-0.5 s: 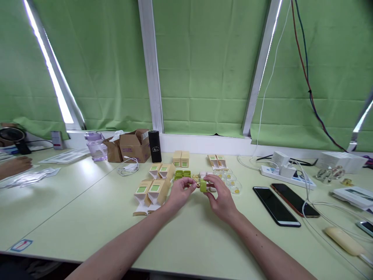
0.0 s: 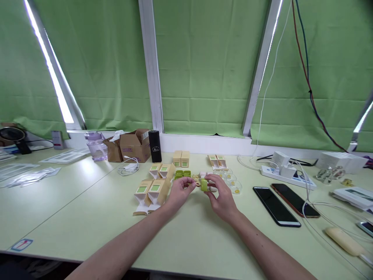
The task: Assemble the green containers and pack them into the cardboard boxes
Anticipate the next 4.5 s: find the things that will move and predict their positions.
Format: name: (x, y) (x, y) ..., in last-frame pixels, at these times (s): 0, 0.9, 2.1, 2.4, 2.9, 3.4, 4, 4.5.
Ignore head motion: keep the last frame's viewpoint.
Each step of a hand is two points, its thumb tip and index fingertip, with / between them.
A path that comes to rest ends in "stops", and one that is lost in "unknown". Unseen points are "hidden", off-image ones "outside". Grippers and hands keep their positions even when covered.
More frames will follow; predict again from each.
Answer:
left hand: (199, 183)/(196, 185) (188, 176)/(188, 176) (194, 180)/(191, 179) (200, 192)/(199, 177) stops
right hand: (207, 190)/(204, 179) (208, 188)/(205, 178) (207, 191)/(205, 178) (206, 193)/(202, 185) (206, 193)/(199, 186) stops

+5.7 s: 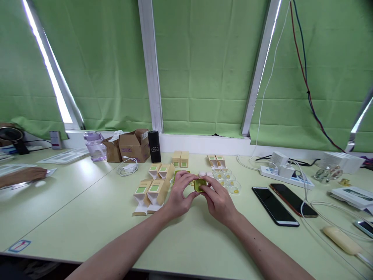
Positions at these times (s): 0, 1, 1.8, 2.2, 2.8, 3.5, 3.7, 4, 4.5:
green square cap: (200, 185) (201, 184) (202, 184) (201, 183) (202, 184) (200, 187) (199, 187) (196, 184) (191, 180)
small gold ring pin: hidden hidden (200, 192) (201, 187) (201, 185) (199, 185) (197, 185) (192, 183) hidden
left hand: (199, 191)/(200, 180) (199, 190)/(199, 178) (195, 186)/(198, 180) (194, 184)/(196, 182) (194, 183)/(197, 185) (197, 193)/(203, 180) (197, 192)/(203, 180) (195, 191)/(198, 179) (195, 188)/(190, 175)
right hand: (206, 192)/(198, 188) (205, 192)/(202, 182) (209, 187)/(205, 181) (207, 191)/(204, 178) (204, 192)/(204, 180) (203, 194)/(202, 183) (203, 194)/(201, 182) (210, 189)/(207, 178) (217, 189)/(212, 183)

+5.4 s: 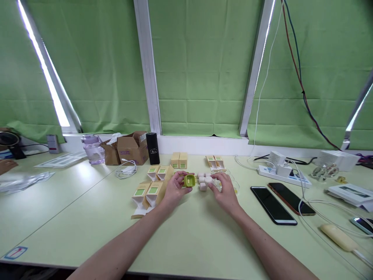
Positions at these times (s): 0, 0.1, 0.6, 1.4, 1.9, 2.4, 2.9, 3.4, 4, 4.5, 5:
green square cap: (189, 180) (189, 180) (190, 180) (191, 182) (192, 183) (195, 186) (196, 188) (197, 189) (199, 186) (199, 185) (197, 181)
small white cylindrical insert: (209, 180) (208, 180) (209, 180) (210, 183) (206, 183) (202, 186) (202, 188) (202, 188) (203, 185) (202, 183) (199, 184)
left hand: (195, 189)/(187, 176) (195, 189)/(187, 175) (195, 189)/(187, 175) (195, 190)/(188, 177) (194, 191)/(191, 177) (196, 194)/(197, 180) (197, 196)/(199, 182) (198, 197)/(199, 183) (199, 193)/(199, 178) (198, 194)/(200, 177) (196, 185)/(197, 174)
right hand: (210, 182)/(210, 179) (209, 181)/(209, 178) (212, 179)/(209, 179) (206, 187)/(210, 179) (205, 186)/(204, 178) (200, 190)/(200, 185) (200, 189)/(199, 189) (200, 189)/(199, 188) (202, 185)/(200, 182) (201, 185)/(205, 184) (199, 190)/(203, 184)

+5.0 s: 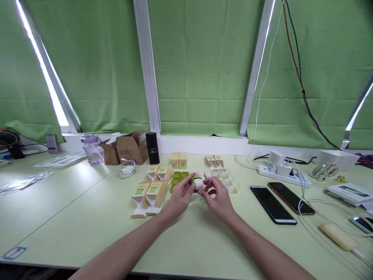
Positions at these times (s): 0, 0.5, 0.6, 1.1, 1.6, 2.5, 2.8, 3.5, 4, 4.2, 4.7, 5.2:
left hand: (196, 184)/(197, 174) (199, 188)/(202, 178) (199, 188)/(201, 178) (200, 188)/(200, 178) (204, 191)/(203, 178) (203, 191)/(202, 179) (201, 189)/(201, 178) (197, 185)/(199, 177) (194, 183)/(194, 178) (193, 184)/(193, 175) (193, 192)/(201, 179) (199, 192)/(201, 177)
right hand: (199, 190)/(203, 184) (201, 192)/(197, 183) (202, 191)/(196, 183) (202, 192)/(195, 184) (203, 192)/(196, 182) (203, 192)/(196, 184) (202, 193)/(197, 179) (202, 191)/(200, 181) (204, 185)/(205, 177) (204, 183)/(205, 177) (204, 182)/(202, 181) (206, 182)/(204, 190)

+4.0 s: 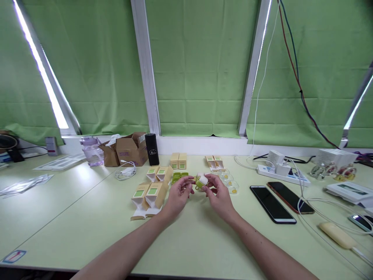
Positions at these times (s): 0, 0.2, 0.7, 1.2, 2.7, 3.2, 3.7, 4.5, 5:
green square cap: (200, 184) (200, 183) (199, 187) (199, 187) (189, 179) stops
small white cylindrical insert: (203, 180) (204, 180) hidden hidden (193, 181) stops
clear plastic container with yellow spot: hidden hidden hidden hidden (218, 182) (212, 195) (203, 198) (196, 201) (196, 200)
small gold ring pin: (197, 188) (197, 188) (197, 191) (199, 188) (185, 176) stops
left hand: (194, 184)/(194, 179) (193, 185)/(193, 176) (192, 192)/(200, 179) (198, 193)/(201, 178) (189, 176)/(192, 184) stops
right hand: (203, 186)/(205, 177) (203, 183)/(205, 178) (203, 183)/(202, 182) (205, 182)/(203, 190) (224, 187)/(219, 184) (215, 200)/(212, 199) (216, 202)/(208, 199) (207, 206)/(198, 199) (206, 205)/(201, 206)

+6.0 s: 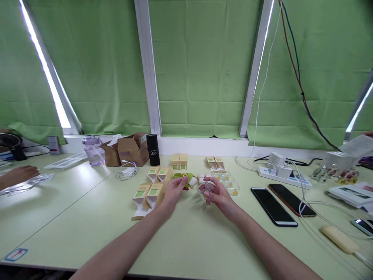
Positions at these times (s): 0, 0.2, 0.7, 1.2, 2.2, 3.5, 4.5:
green square cap: (190, 180) (191, 180) (194, 183) (195, 184) (197, 186) (198, 188) (202, 185)
small white cylindrical insert: (193, 182) (194, 183) (197, 187) (198, 188) (199, 190) hidden hidden
clear plastic container with yellow spot: (206, 190) (204, 191) (202, 192) (201, 192) (201, 192) (199, 193) (202, 189)
small gold ring pin: (186, 176) (187, 176) (190, 179) (192, 180) (194, 182) (195, 182) (201, 178)
left hand: (189, 177)/(192, 183) (190, 178)/(192, 185) (194, 181)/(193, 189) (196, 184)/(193, 192) (197, 186)/(194, 193) (197, 186)/(196, 190) (199, 194)/(197, 181)

